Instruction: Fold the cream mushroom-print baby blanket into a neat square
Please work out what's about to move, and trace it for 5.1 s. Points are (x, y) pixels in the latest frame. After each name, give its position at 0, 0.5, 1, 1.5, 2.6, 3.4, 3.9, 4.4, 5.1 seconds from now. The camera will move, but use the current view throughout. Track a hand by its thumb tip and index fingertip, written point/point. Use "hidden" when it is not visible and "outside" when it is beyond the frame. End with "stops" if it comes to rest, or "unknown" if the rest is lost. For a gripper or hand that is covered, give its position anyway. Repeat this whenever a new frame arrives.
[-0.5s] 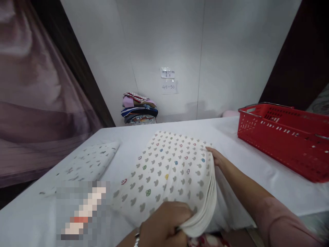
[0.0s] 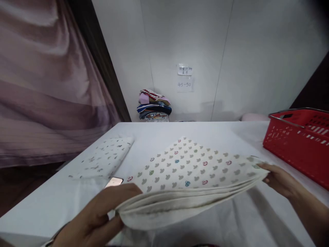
cream mushroom-print baby blanket: (188, 175) (173, 132) (195, 123) (191, 159) (193, 163) (194, 165) (193, 164) (188, 159) (186, 158)
left hand: (126, 211)/(140, 200) (138, 96)/(138, 98) (143, 127)/(145, 126) (144, 181)/(149, 181) (177, 192)/(180, 187) (161, 199)/(162, 196) (163, 201)/(163, 198) (158, 199)/(163, 194) (159, 195)/(166, 189)
right hand: (255, 166)/(254, 161) (237, 103)/(239, 98) (249, 125)/(250, 115) (247, 192)/(246, 181) (201, 200)/(194, 191) (190, 199)/(186, 194) (186, 198)/(183, 197) (221, 200)/(213, 192) (260, 203)/(248, 189)

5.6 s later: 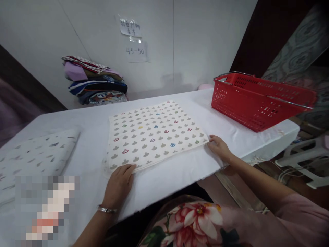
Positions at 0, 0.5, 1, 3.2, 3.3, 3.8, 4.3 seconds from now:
left hand: (132, 174)/(136, 166) (131, 174)/(136, 167) (115, 181)/(125, 171) (113, 126)/(114, 130) (113, 127)/(113, 130) (113, 128)/(113, 131) (132, 123)/(127, 126)
right hand: (209, 144)/(209, 143) (208, 143)/(206, 143) (207, 148)/(198, 143) (177, 109)/(176, 110) (175, 108)/(174, 109) (174, 110)/(173, 109) (170, 113)/(168, 112)

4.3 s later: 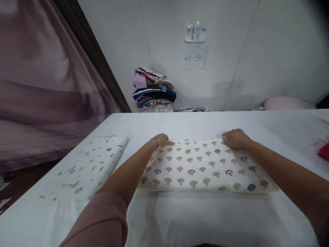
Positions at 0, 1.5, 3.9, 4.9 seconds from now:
cream mushroom-print baby blanket: (203, 165) (200, 162) (207, 188) (201, 179)
left hand: (175, 144)/(168, 144) (199, 154)/(199, 145) (136, 183)/(132, 178) (149, 162)/(141, 160)
right hand: (227, 141)/(222, 137) (245, 151)/(247, 143) (274, 205)/(275, 184) (255, 167)/(261, 157)

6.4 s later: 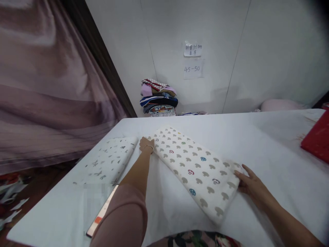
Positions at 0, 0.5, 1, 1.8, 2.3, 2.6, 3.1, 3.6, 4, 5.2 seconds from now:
cream mushroom-print baby blanket: (191, 165) (186, 159) (187, 158) (188, 159) (190, 162) (192, 165) (192, 168) (193, 168) (193, 170) (187, 164)
left hand: (153, 139)/(144, 137) (229, 167)/(223, 162) (234, 175)/(229, 166) (232, 178)/(235, 171) (229, 206)/(231, 187) (217, 217)/(220, 204) (216, 191)/(207, 176) (192, 170)/(181, 160) (178, 155)/(168, 149) (152, 134)/(145, 133)
right hand: (234, 171)/(241, 165) (240, 170)/(245, 162) (239, 167)/(242, 157) (239, 169)/(241, 157) (238, 171)/(241, 159) (237, 172)/(241, 160) (237, 173)/(238, 162) (238, 175)/(237, 164) (237, 174)/(236, 164) (228, 179)/(231, 167)

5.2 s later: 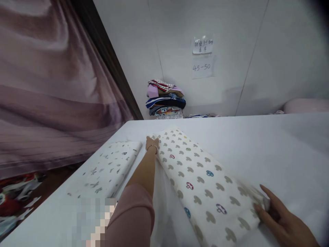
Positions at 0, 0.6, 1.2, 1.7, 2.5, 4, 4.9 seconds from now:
cream mushroom-print baby blanket: (198, 178) (195, 176) (192, 175) (193, 174) (193, 174) (195, 179) (195, 178)
left hand: (158, 139)/(149, 137) (210, 160)/(215, 158) (219, 166)/(225, 165) (217, 166)/(221, 166) (221, 166)/(227, 163) (194, 148)/(198, 146) (197, 146)/(200, 145)
right hand: (258, 207)/(259, 187) (257, 202)/(258, 184) (262, 205)/(256, 198) (265, 208)/(251, 197) (261, 202)/(252, 187) (226, 203)/(225, 185) (226, 204)/(225, 185)

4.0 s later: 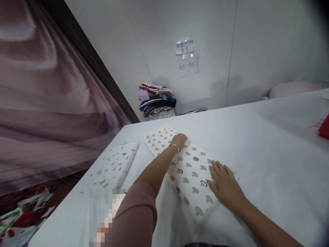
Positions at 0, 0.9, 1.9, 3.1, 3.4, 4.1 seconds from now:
left hand: (184, 141)/(188, 139) (186, 139)/(189, 138) (182, 138)/(181, 132) (176, 132)/(170, 129) (177, 136)/(172, 132) (210, 235)/(206, 201)
right hand: (209, 181)/(208, 167) (208, 182)/(208, 168) (209, 184)/(207, 168) (209, 185)/(207, 168) (209, 185)/(207, 168) (228, 172)/(228, 161)

